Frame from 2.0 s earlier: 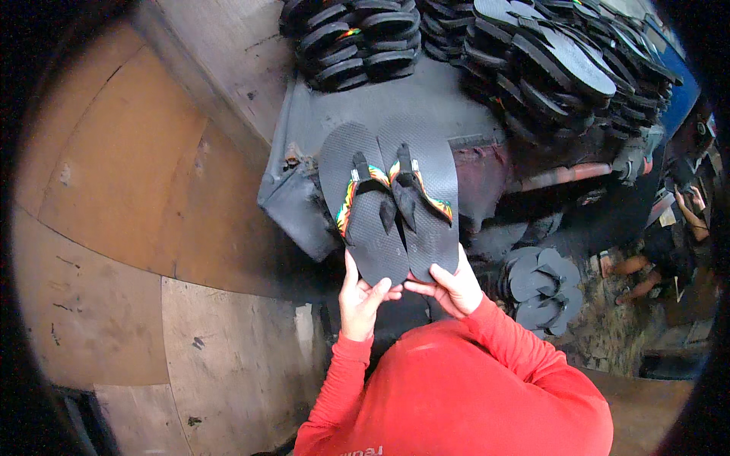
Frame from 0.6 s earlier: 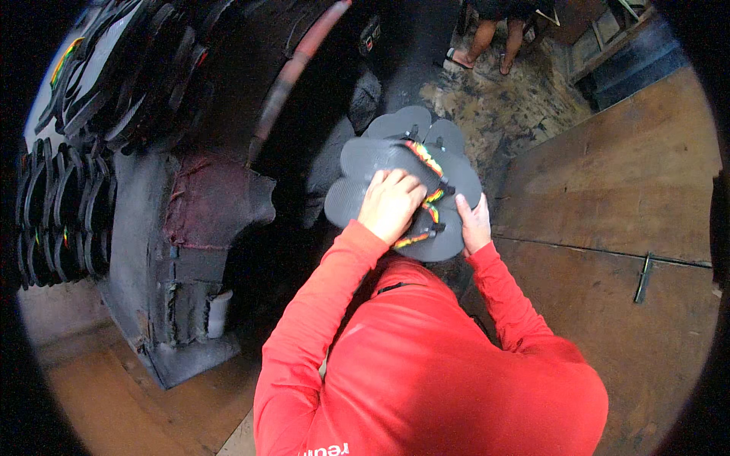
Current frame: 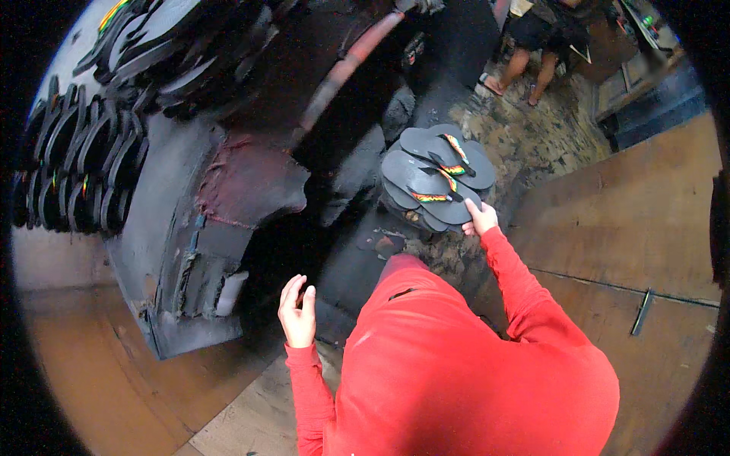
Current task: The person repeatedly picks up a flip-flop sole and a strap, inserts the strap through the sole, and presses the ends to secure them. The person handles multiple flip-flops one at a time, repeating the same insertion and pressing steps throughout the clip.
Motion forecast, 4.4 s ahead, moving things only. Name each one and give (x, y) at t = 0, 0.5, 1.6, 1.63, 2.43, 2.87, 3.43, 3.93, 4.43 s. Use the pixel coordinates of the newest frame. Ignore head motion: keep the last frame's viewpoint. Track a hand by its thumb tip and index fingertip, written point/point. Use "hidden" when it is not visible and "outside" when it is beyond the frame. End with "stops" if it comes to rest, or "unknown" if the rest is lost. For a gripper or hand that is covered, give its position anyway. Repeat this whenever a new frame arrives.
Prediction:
pair of flip-flops with multicolored straps: (439, 174) (440, 174) (434, 160) stops
black flip-flop with black strap: (162, 27) (162, 27) (266, 283) (277, 296) (322, 321) (319, 319) (297, 331) (255, 313) (245, 304)
left hand: (313, 287)/(305, 275) (302, 260)/(295, 245) (333, 341)/(319, 337) (334, 349)/(316, 352) (267, 353)/(276, 358) (272, 348)/(280, 356) (292, 335)/(285, 316) (266, 300)/(255, 299) (261, 286)/(267, 292)
right hand: (467, 196)/(468, 203) (483, 171)/(482, 183) (280, 257)/(252, 236) (287, 281)/(262, 262) (334, 297)/(321, 292) (331, 295)/(318, 290) (321, 299)/(308, 294) (295, 310)/(267, 298) (305, 313)/(275, 290)

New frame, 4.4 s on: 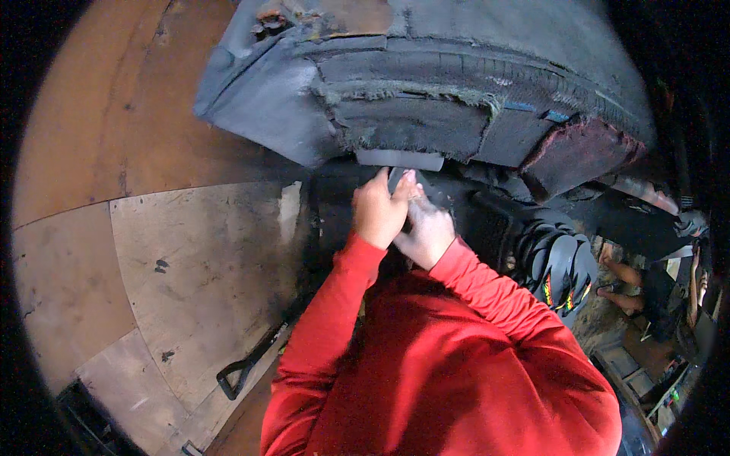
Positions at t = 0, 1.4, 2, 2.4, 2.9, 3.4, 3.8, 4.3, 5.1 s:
black flip-flop with black strap: (398, 182) (411, 196) (401, 200) (373, 254) (385, 201) (405, 201) (382, 210) (363, 265) (413, 196)
left hand: (412, 173)/(397, 175) (418, 188)/(403, 164) (395, 200)/(385, 173) (361, 315)/(335, 272) (396, 210)/(374, 176) (383, 198)/(380, 185) (376, 228)/(361, 196) (342, 325)/(319, 294) (424, 190)/(408, 173)
right hand: (391, 228)/(400, 179) (428, 183)/(425, 172) (421, 181)/(418, 171) (399, 217)/(394, 176) (391, 177)/(379, 170) (436, 185)/(447, 173) (414, 191)/(432, 170) (390, 234)/(402, 174) (430, 182)/(436, 173)

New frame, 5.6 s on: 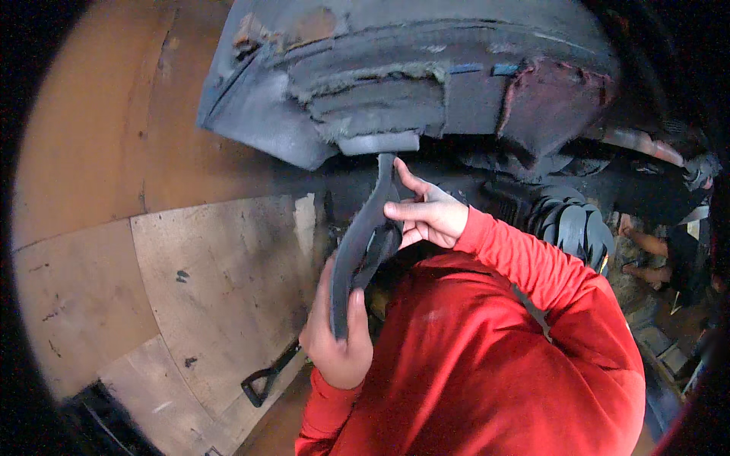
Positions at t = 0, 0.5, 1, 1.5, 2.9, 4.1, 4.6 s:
black flip-flop with black strap: (365, 237) (390, 222) (402, 221) (392, 185) (402, 188) (408, 182) (376, 195)
left hand: (348, 296)/(327, 271) (401, 194)/(389, 165) (410, 189)/(401, 158) (396, 188)/(385, 165) (407, 200)/(382, 171) (405, 191)/(392, 172) (372, 205)/(355, 186)
right hand: (392, 208)/(392, 166) (395, 238)/(401, 160) (405, 214)/(393, 182) (392, 222)/(387, 189) (404, 191)/(414, 162) (431, 193)/(411, 171) (397, 165)/(382, 161)

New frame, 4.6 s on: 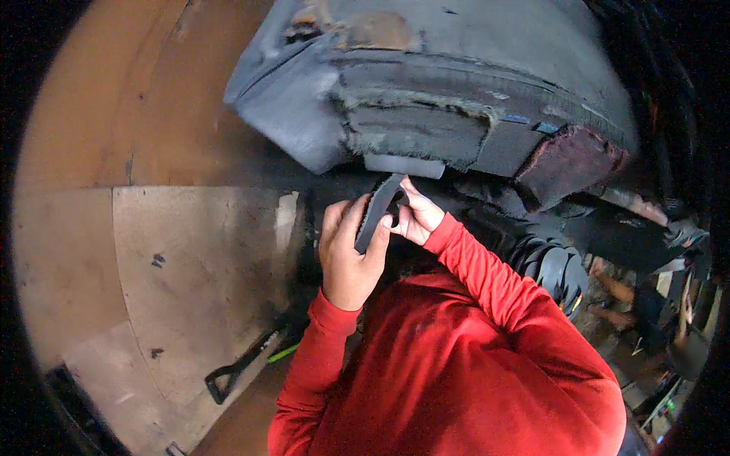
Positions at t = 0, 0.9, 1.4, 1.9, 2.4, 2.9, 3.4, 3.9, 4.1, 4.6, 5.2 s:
black flip-flop with black strap: (380, 211) (387, 205) (381, 264) (397, 200) (394, 246) (389, 258) (405, 249) (385, 270) (391, 254) (406, 230) (392, 206)
left hand: (381, 222)/(366, 201) (384, 204)/(381, 190) (353, 325)/(342, 297) (399, 199)/(387, 178) (385, 310)/(369, 276) (412, 225)/(397, 181) (413, 269)/(408, 214) (394, 248)/(381, 190) (417, 209)/(409, 174) (410, 270)/(401, 221) (402, 204)/(387, 186)
right hand: (402, 183)/(387, 177) (407, 190)/(394, 184) (397, 254)/(408, 196) (414, 180)/(405, 173) (395, 280)/(417, 193) (406, 204)/(398, 189) (411, 235)/(414, 183) (398, 212)/(391, 189) (410, 190)/(398, 189) (407, 258)/(411, 199) (379, 257)/(381, 207)

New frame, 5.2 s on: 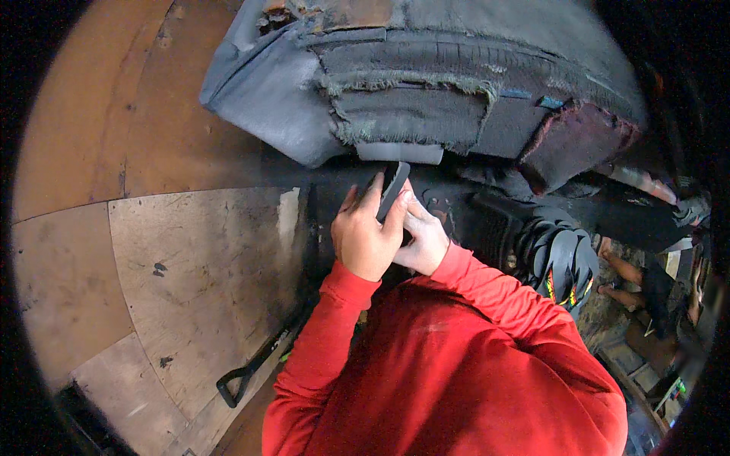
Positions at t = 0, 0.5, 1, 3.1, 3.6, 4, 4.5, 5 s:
black flip-flop with black strap: (392, 196) (404, 225) (415, 197) (415, 187) (389, 236) (399, 205) (363, 218) (398, 242)
left hand: (402, 193)/(385, 175) (414, 172)/(399, 179) (418, 207)/(405, 179) (392, 208)/(378, 178) (355, 284)/(340, 264) (406, 192)/(398, 178) (346, 271)/(315, 245) (373, 247)/(363, 225)
right hand: (383, 250)/(381, 198) (396, 247)/(390, 193) (422, 242)/(407, 200) (468, 168)/(454, 165) (405, 223)/(406, 180) (407, 249)/(393, 257) (429, 181)/(412, 178) (412, 207)/(406, 198)

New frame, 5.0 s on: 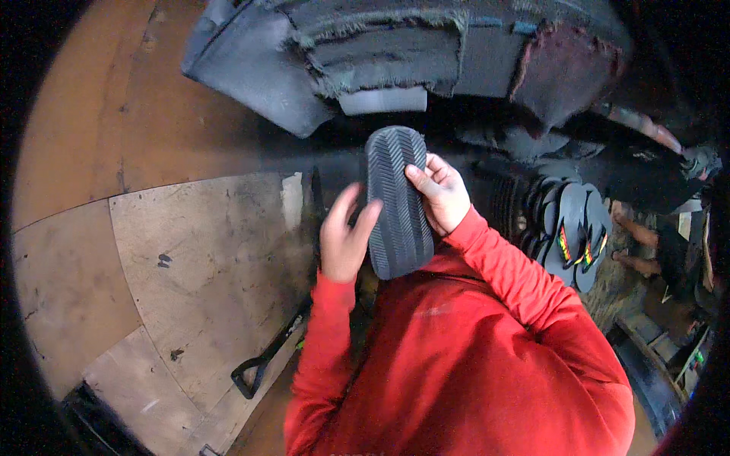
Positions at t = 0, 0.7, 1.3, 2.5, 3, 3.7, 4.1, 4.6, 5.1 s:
black flip-flop with black strap: (398, 203) (421, 159) (408, 201) (402, 173) (381, 160) (343, 200) (419, 89) (379, 70) outside
left hand: (372, 211)/(361, 191) (400, 145)/(399, 134) (313, 221)/(326, 193) (391, 136)/(384, 128) (325, 168)/(319, 153) (308, 312)/(278, 289) (431, 204)/(429, 187) (387, 183)/(351, 139) (273, 104)/(293, 85)
right hand: (408, 165)/(401, 158) (424, 197)/(425, 149) (487, 177)/(448, 187) (406, 204)/(413, 144) (408, 191)/(370, 140) (369, 264)/(311, 260) (455, 191)/(458, 143) (431, 184)/(446, 127) unknown

